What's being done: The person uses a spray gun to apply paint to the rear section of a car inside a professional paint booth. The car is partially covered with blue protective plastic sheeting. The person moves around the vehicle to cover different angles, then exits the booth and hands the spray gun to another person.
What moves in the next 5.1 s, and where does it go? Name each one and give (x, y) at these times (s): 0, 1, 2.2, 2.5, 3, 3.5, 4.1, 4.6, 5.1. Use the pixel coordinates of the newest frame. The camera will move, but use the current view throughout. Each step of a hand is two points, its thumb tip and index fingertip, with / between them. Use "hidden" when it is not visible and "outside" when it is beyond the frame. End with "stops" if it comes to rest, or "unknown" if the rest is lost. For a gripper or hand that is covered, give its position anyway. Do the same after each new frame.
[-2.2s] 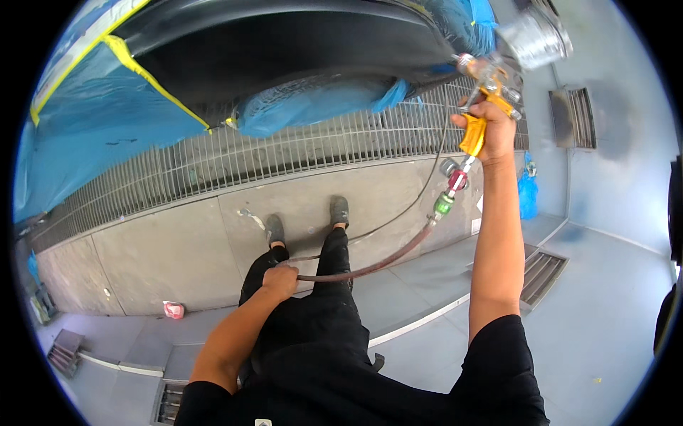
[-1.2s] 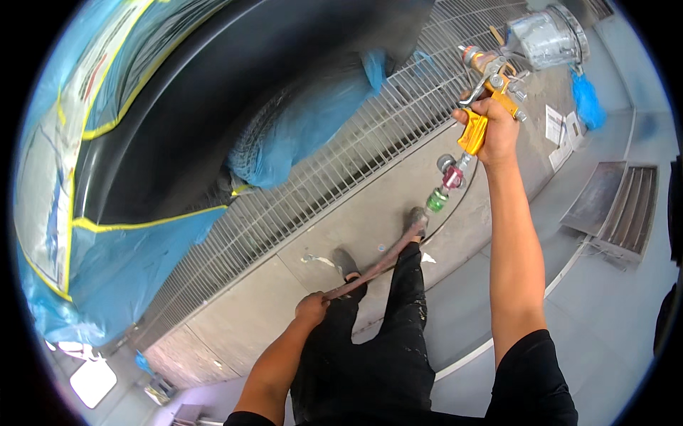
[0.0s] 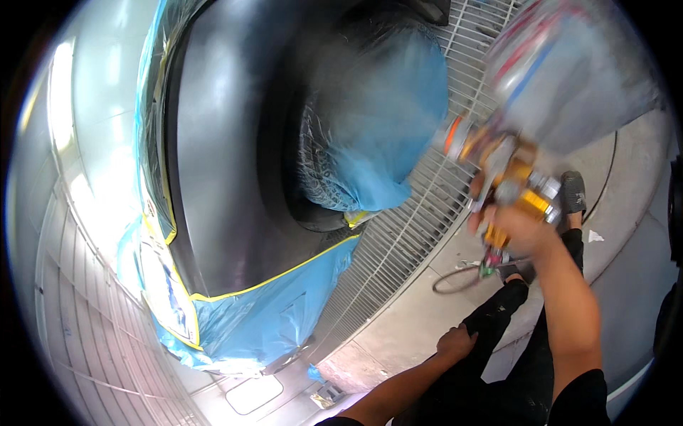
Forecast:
gold spray gun with metal paint cup: (507, 160) (462, 132) (515, 76) (521, 14) outside hidden hidden hidden hidden
air hose with green coupler: (454, 290) (440, 241) (464, 241) (507, 269) (591, 181) (610, 201) (667, 233) (607, 127) (628, 286)
round metal paint cup lid: outside (566, 69) outside hidden hidden hidden hidden hidden hidden
left hand: (477, 333)/(461, 331) (472, 319)/(457, 320) (479, 316)/(464, 318) (487, 317)/(474, 319) (506, 283)/(467, 271) (548, 281)/(548, 283) (577, 330)/(569, 324) (566, 281)/(556, 283) (545, 330)/(540, 324)
right hand: (488, 215)/(474, 200) (445, 167)/(438, 152) (506, 124)/(497, 103) (539, 66)/(512, 40) (559, 15)/(541, 3) outside unknown

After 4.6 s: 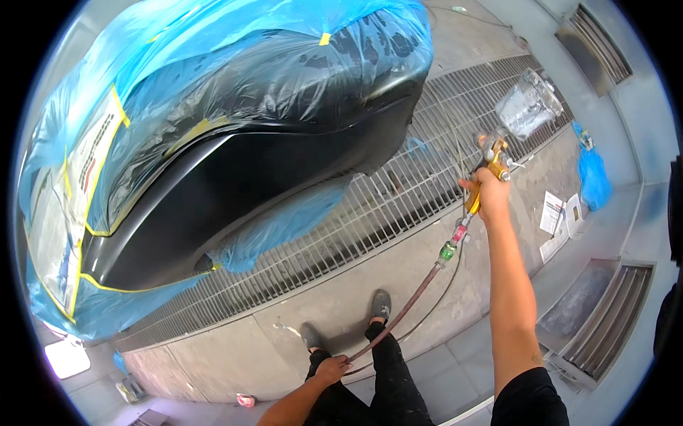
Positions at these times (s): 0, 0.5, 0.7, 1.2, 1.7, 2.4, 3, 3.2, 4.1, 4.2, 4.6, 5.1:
gold spray gun with metal paint cup: (495, 154) (417, 287) (441, 247) (267, 337) (254, 315) (361, 228) (389, 256) (458, 206) (428, 221) (423, 225) (312, 351) (438, 250)
air hose with green coupler: (397, 317) (381, 380) (367, 380) (322, 404) (280, 403) (292, 388) (343, 399) (348, 362) (328, 347) (320, 347) (321, 416) (313, 398)
round metal paint cup lid: (544, 93) (501, 175) (516, 160) (250, 241) (154, 160) (480, 82) (436, 147) (507, 150) (474, 183) (470, 186) (295, 290) (541, 128)
left hand: (352, 365)/(346, 364) (335, 388)/(332, 383) (322, 387)/(318, 382) (304, 391)/(300, 383) (273, 390)/(273, 379) (273, 389)/(270, 384) (289, 395)/(282, 389) (298, 392)/(289, 389) (280, 392)/(272, 389) (276, 393)/(269, 390) (284, 407)/(277, 403) (280, 397)/(275, 394)
right hand: (476, 172)/(480, 160) (405, 317)/(394, 296) (425, 283)/(423, 275) (273, 364)/(263, 346) (255, 335)/(254, 316) (334, 267)/(339, 242) (381, 293)/(381, 281) (436, 224)/(440, 215) (409, 230)/(412, 226) (403, 235)/(407, 230) (311, 369)/(301, 351) (401, 285)/(411, 266)

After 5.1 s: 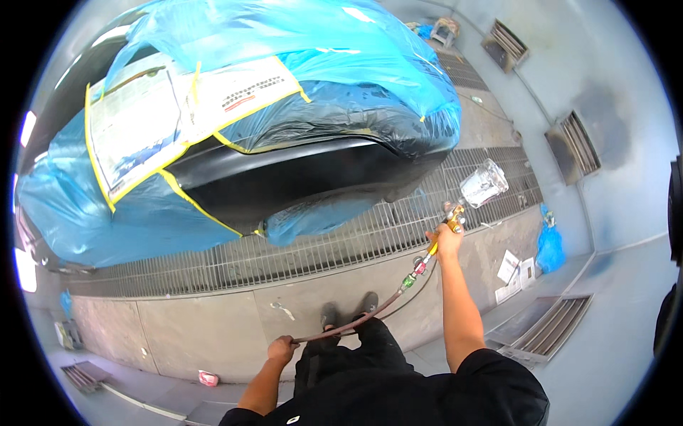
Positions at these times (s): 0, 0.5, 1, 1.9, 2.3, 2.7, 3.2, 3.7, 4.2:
gold spray gun with metal paint cup: (457, 213) (350, 180) (497, 204) (631, 247) (650, 204) (645, 176) (618, 139) (602, 103) (569, 50)
air hose with green coupler: (355, 323) (358, 336) (410, 306) (551, 257) (585, 248) (598, 217) (601, 173) (594, 138) (555, 79)
round metal paint cup lid: (495, 176) (362, 90) (528, 175) (657, 256) (661, 203) hidden hidden hidden (575, 47)
left hand: (299, 345)/(293, 344) (308, 347)/(302, 344) (337, 324)/(332, 322) (562, 245)/(565, 234) (616, 200)/(616, 202) (623, 171)/(621, 168) (613, 135)/(611, 131) (595, 94)/(593, 91) (560, 66)/(557, 64)
right hand: (440, 228)/(444, 221) (354, 211)/(348, 197) (485, 211)/(486, 201) (624, 244)/(626, 245) (649, 208)/(649, 206) (646, 181)/(645, 180) (631, 136)/(630, 137) (612, 97)/(612, 98) (569, 52)/(568, 52)

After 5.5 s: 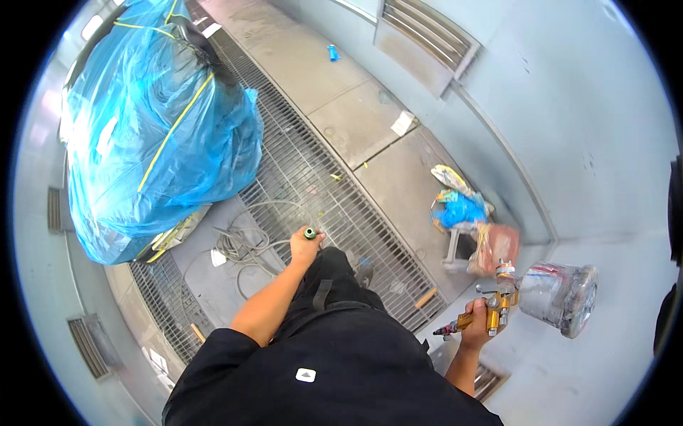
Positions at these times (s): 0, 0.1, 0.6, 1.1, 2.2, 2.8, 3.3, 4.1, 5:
gold spray gun with metal paint cup: (506, 295) (510, 254) (450, 90) (396, 22) outside outside outside outside outside
air hose with green coupler: (312, 235) (310, 219) (348, 106) (228, 120) hidden hidden hidden hidden hidden
round metal paint cup lid: (581, 301) (586, 251) (494, 59) (416, 8) outside outside outside outside outside
left hand: (325, 237)/(320, 235) (324, 219)/(319, 216) (353, 121)/(344, 120) (326, 86)/(320, 92) outside outside outside outside outside
right hand: (478, 303)/(484, 303) (483, 265)/(490, 262) (436, 102)/(441, 102) (386, 29)/(390, 30) outside outside outside outside outside

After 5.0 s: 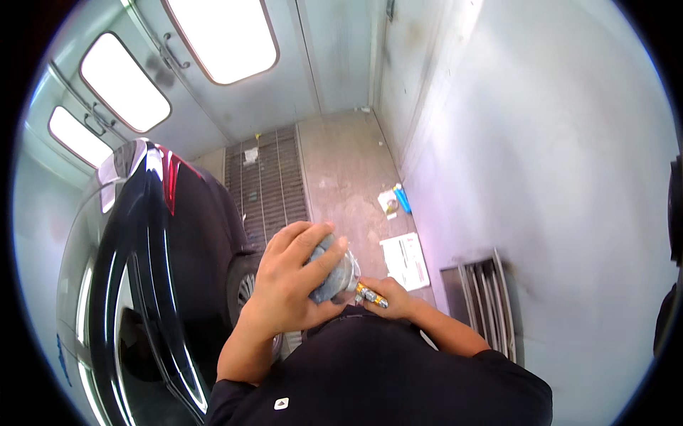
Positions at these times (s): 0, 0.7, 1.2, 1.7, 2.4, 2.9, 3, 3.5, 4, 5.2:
gold spray gun with metal paint cup: (361, 290) (352, 90) (393, 54) (418, 27) (402, 30) (417, 55) (418, 57) (427, 53) (445, 55) (450, 63)
round metal paint cup lid: (329, 268) (358, 103) (403, 63) (423, 51) (416, 13) (414, 55) (410, 57) (419, 43) (438, 52) (437, 45)
gray booth door with metal handle: (408, 69) (408, 69) (408, 69) (532, 71) (514, 111) (511, 109) (505, 112) (481, 142) (507, 160) (407, 169)
left hand: (338, 295)/(344, 246) (321, 20)/(333, 25) (376, 9)/(378, 13) (441, 15)/(442, 20) (483, 20)/(482, 28) (499, 33)/(499, 40) (508, 39)/(506, 47) (496, 35)/(498, 46) (477, 60)/(480, 63) (474, 166)/(474, 170)
right hand: (365, 305)/(354, 288) (349, 115)/(352, 108) (382, 73)/(387, 71) (415, 51)/(417, 50) (387, 47)/(393, 49) (413, 72)/(418, 73) (421, 73)/(424, 72) (429, 70)/(430, 69) (445, 69)/(448, 69) (454, 69)/(453, 68)

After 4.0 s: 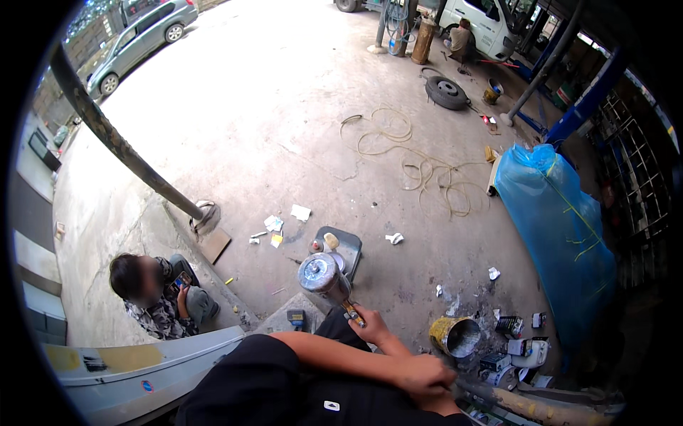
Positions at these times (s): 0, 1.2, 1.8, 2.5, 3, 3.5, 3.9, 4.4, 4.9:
gold spray gun with metal paint cup: (337, 294) (341, 221) (305, 243) (294, 230) (280, 170) (280, 170) (280, 170) (280, 170) hidden
round metal paint cup lid: (317, 272) (302, 193) (273, 221) (266, 187) (318, 148) (370, 115) (370, 115) (370, 115) hidden
gray booth door with metal handle: (486, 410) outside outside outside (261, 376) (240, 321) hidden hidden hidden
left hand: (439, 393)/(444, 384) (434, 353)/(436, 356) outside (298, 408)/outside unknown
right hand: (352, 321)/(355, 304) (354, 235)/(351, 232) (320, 257)/(318, 255) (302, 245)/(301, 242) (338, 243)/(339, 240) (387, 272)/(390, 278) (425, 239)/(424, 245) (442, 221)/(437, 226) (419, 176)/(416, 180)

